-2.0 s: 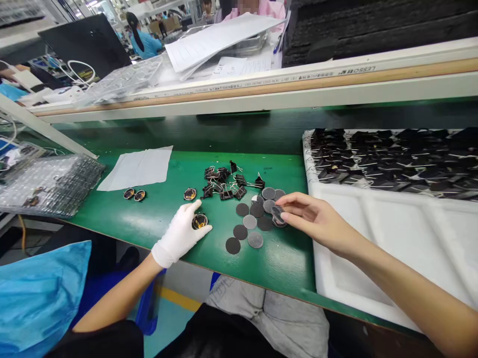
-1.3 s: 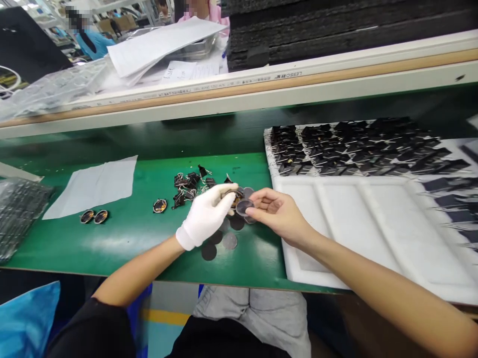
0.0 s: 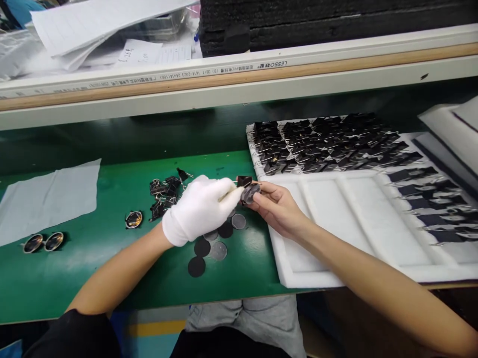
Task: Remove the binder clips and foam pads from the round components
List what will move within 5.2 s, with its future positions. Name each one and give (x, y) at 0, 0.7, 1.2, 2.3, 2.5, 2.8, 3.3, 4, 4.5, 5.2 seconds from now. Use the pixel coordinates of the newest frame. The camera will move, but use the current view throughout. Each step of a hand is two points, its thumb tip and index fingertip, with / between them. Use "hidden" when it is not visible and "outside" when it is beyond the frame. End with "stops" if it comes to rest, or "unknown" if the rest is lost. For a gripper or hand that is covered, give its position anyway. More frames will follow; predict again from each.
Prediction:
round metal-rimmed component: (250, 195) (262, 180) (259, 186) (265, 185) (264, 185) (254, 204) (249, 215) (263, 194) (266, 204) (259, 202)
round dark foam pad: (250, 193) (263, 178) (259, 184) (266, 181) (265, 181) (254, 202) (249, 213) (263, 192) (266, 201) (259, 199)
black binder clip: (243, 181) (237, 179) (251, 189) (266, 192) (265, 194) (264, 201) (261, 213) (276, 192) (278, 201) (267, 204)
black binder clip: hidden hidden hidden hidden hidden (217, 195) (235, 210) (241, 189) (252, 203) (249, 203)
left hand: (234, 185)/(222, 202) (238, 191)/(212, 204) (248, 201)/(228, 219) (192, 195)/(174, 201) (199, 201)/(183, 205) (217, 181)/(196, 198) (236, 202)/(205, 207) (242, 200)/(230, 209) (251, 216)/(236, 225) (249, 192)/(239, 216)
right hand: (252, 195)/(246, 188) (263, 180)/(259, 177) (260, 186)/(256, 183) (265, 177)/(260, 176) (262, 179)/(258, 177) (251, 205)/(247, 199) (243, 222)/(240, 212) (255, 198)/(254, 188) (259, 211)/(258, 203) (256, 213)/(254, 198)

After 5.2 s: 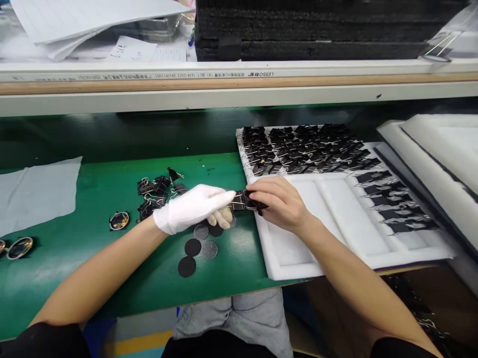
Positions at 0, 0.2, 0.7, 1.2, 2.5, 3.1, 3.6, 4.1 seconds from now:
round metal-rimmed component: (249, 200) (245, 192) (249, 202) (381, 246) hidden hidden hidden hidden
round dark foam pad: (249, 197) (245, 190) (249, 199) (383, 243) hidden hidden hidden hidden
black binder clip: (256, 202) (254, 189) (260, 200) (401, 245) hidden hidden hidden hidden
black binder clip: (240, 200) (235, 192) (239, 200) (363, 247) hidden hidden hidden hidden
round metal-rimmed component: (119, 221) (119, 221) (119, 221) (119, 221) (119, 221) (119, 221) (136, 222) (178, 208)
left hand: (240, 190)/(231, 214) (235, 192)/(230, 200) (239, 204)/(233, 210) (237, 252)/(243, 226) (159, 228)/(167, 195) (113, 239)/(96, 215) (139, 236)/(136, 210) (188, 216)/(173, 197)
right hand: (247, 210)/(244, 196) (246, 209)/(247, 171) (245, 208)/(245, 201) (387, 253)/(373, 243) (385, 214)/(370, 197) (243, 204)/(224, 195) (227, 201)/(222, 197) (234, 193)/(226, 182)

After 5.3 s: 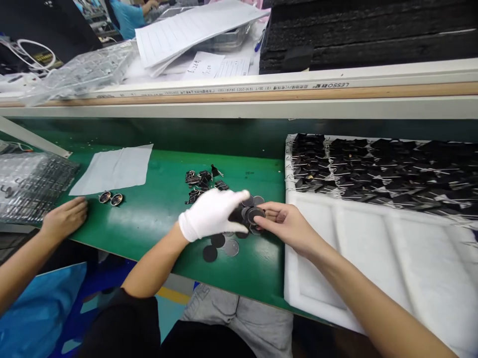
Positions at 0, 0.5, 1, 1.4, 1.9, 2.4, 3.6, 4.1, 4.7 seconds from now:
round metal-rimmed component: (255, 219) (260, 212) (257, 225) (262, 225) (256, 237) (271, 198) (274, 194) (268, 187) (256, 173)
round dark foam pad: (255, 216) (260, 201) (254, 206) (259, 209) (259, 227) (276, 190) (278, 188) (272, 182) (259, 169)
black binder clip: hidden hidden (218, 196) (249, 214) (244, 228) (234, 197) hidden hidden (249, 176)
left hand: (246, 225)/(242, 198) (99, 207)/(117, 218) (215, 196)/(203, 208) (238, 209)/(224, 221) (244, 236)/(218, 231) (231, 204)/(213, 213) (265, 139)/(249, 145) (250, 148)/(251, 139) (251, 143)/(245, 148)
right hand: (252, 218)/(251, 214) (258, 211)/(257, 208) (260, 230)/(254, 220) (263, 231)/(255, 217) (255, 243)/(250, 231) (270, 199)/(270, 195) (264, 204)/(272, 182) (262, 196)/(263, 180) (254, 184)/(251, 172)

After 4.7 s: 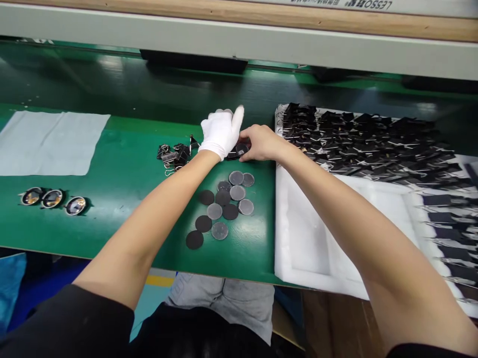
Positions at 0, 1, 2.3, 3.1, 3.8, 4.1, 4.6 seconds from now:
round metal-rimmed component: (243, 148) (239, 144) (226, 202) (245, 178) (239, 185) (238, 202) (240, 202)
round dark foam pad: (243, 146) hidden (229, 197) (248, 173) (241, 182) (241, 196) (240, 196)
black binder clip: (234, 152) (241, 144) (238, 185) (260, 169) (253, 177) (253, 201) (252, 198)
black binder clip: hidden hidden (227, 173) (225, 181) (229, 189) (226, 199) (230, 198)
left hand: (239, 110)/(229, 118) (245, 100)/(236, 113) (209, 165)/(200, 188) (219, 194)/(200, 208) (223, 203)/(208, 215) (221, 181)/(221, 216) (225, 198)/(226, 190)
right hand: (241, 161)/(237, 147) (239, 159)/(237, 148) (230, 202)/(234, 184) (243, 179)/(253, 171) (237, 193)/(248, 180) (236, 211)/(246, 195) (234, 211)/(231, 189)

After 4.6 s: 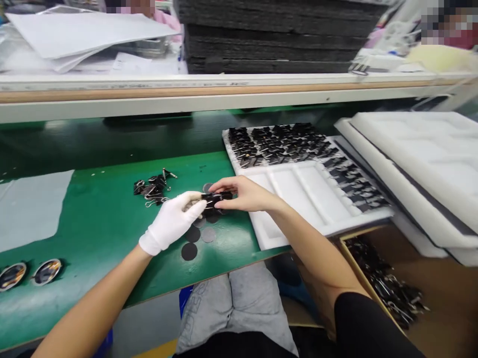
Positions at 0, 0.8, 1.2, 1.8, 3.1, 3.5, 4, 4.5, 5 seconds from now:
round metal-rimmed component: (217, 200) (317, 163) (311, 169) stops
round dark foam pad: (217, 198) (317, 162) (318, 165) hidden hidden hidden hidden hidden hidden
black binder clip: (225, 196) (325, 161) (326, 164) hidden hidden hidden hidden hidden hidden
black binder clip: (209, 201) (308, 166) (307, 170) stops
round metal-rimmed component: (47, 271) (47, 271) (47, 271) (47, 271) (147, 226) (151, 218) (156, 223) (220, 213) (225, 211)
round dark foam pad: (224, 208) (224, 208) (224, 208) (224, 208) (227, 188) (226, 191) (223, 195) (223, 197) (224, 205)
left hand: (206, 202)/(205, 199) (194, 190)/(198, 186) (190, 192)/(196, 183) outside (145, 235)/(134, 233) (159, 227)/(155, 217) (161, 224)/(150, 224) (220, 216)/(208, 219) (216, 213)/(212, 218)
right hand: (215, 208)/(208, 194) (317, 166)/(308, 162) (334, 147)/(318, 138) (217, 213)/(213, 193) (229, 183)/(220, 183) (226, 186)/(219, 185) (225, 192)/(219, 188) (222, 196)/(218, 189) (219, 207)/(224, 200)

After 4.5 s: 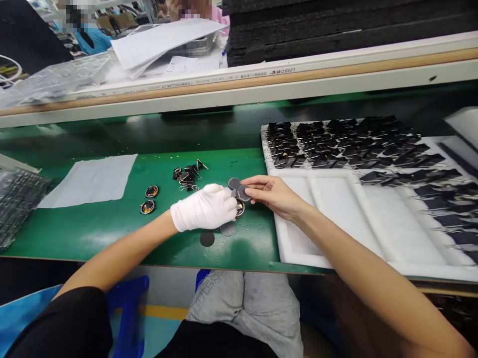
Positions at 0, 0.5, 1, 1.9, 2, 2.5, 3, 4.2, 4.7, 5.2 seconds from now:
round metal-rimmed component: (238, 208) (243, 208) (245, 191) (234, 204) (231, 211) (232, 220) (238, 205) (243, 202) (246, 193) (240, 203)
round dark foam pad: (243, 193) (244, 201) (246, 190) (237, 203) (233, 210) (234, 219) (240, 204) (245, 200) (249, 191) (241, 202)
black binder clip: hidden hidden hidden (220, 191) (226, 192) (231, 211) (230, 204) (238, 207) (248, 185) (246, 191)
black binder clip: hidden hidden hidden hidden hidden hidden hidden hidden (184, 178) (215, 188)
left hand: (238, 211)/(227, 212) (236, 207)/(231, 212) (229, 188)/(233, 186) (213, 181)/(205, 193) (218, 185)/(213, 198) (230, 220)/(206, 219) (228, 210)/(208, 217) (231, 212)/(217, 224) (189, 173)/(176, 187) (206, 181)/(201, 197)
right hand: (243, 192)/(241, 184) (238, 202)/(246, 196) (244, 193)/(243, 181) (237, 205)/(234, 197) (234, 214)/(230, 204) (237, 227)/(230, 218) (238, 210)/(233, 203) (241, 209)/(237, 197) (247, 193)/(246, 182) (240, 208)/(239, 194)

